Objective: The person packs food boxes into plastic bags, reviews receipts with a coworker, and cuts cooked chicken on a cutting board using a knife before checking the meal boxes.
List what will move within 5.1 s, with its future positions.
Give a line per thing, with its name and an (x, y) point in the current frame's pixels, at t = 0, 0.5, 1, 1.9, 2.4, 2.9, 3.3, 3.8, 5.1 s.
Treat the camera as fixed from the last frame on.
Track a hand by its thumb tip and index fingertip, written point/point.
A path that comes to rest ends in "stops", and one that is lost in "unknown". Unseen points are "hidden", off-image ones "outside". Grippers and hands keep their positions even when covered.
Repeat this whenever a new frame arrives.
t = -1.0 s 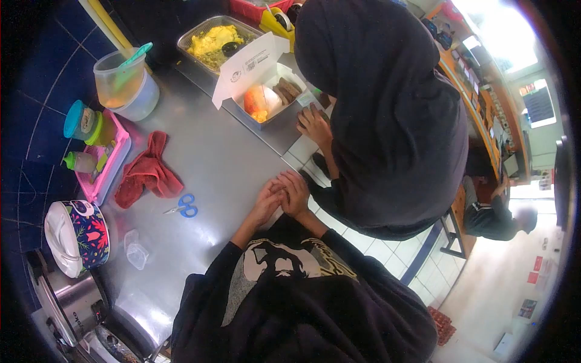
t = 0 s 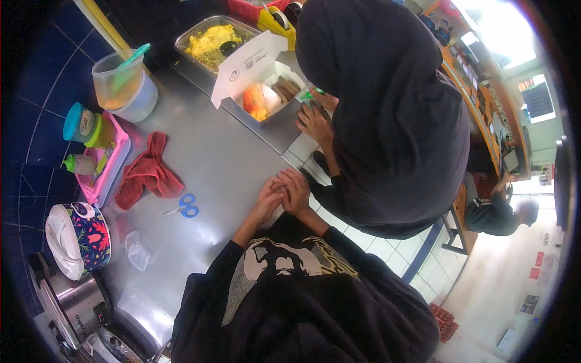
left hand: (282, 194)/(282, 182) (282, 194)/(282, 182) (283, 192)/(282, 182) (284, 191)/(284, 182) (282, 191)/(283, 183) (281, 192)/(282, 183) (281, 192)/(282, 181) (252, 221)/(246, 209) (143, 253)/(131, 276)
right hand: (283, 188)/(282, 174) (283, 187)/(282, 173) (283, 189)/(281, 173) (282, 189)/(281, 174) (283, 188)/(283, 174) (282, 190)/(282, 176) (283, 186)/(281, 176) (245, 186)/(236, 182) (135, 264)/(115, 244)

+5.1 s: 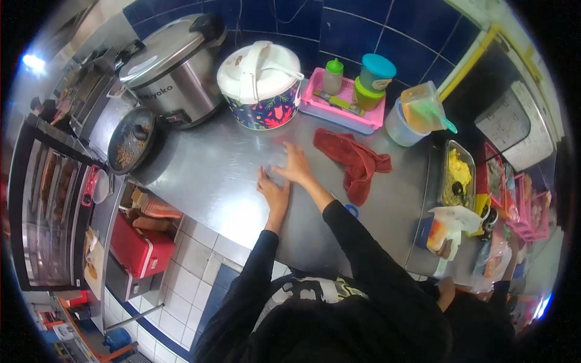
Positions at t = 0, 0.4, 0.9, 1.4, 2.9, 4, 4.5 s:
small clear plastic container: (277, 161) (272, 168) (335, 91) hidden hidden hidden hidden
white-handled kitchen knife: (93, 244) (93, 244) (93, 244) (93, 244) (79, 249) stops
clear disposable plastic glove: hidden hidden hidden hidden (79, 265) (76, 275) (76, 278)
left hand: (290, 178)/(260, 167) (281, 177)/(260, 169) (289, 181)/(268, 165) (282, 181)/(272, 168) (76, 268)/(77, 264) (79, 282)/(80, 276) (75, 288)/(80, 278)
right hand: (275, 170)/(287, 142) (273, 179)/(277, 151) (335, 102)/(340, 84) (335, 100)/(340, 83) (88, 238)/(86, 234) (80, 278)/(77, 276) (82, 284)/(81, 283)

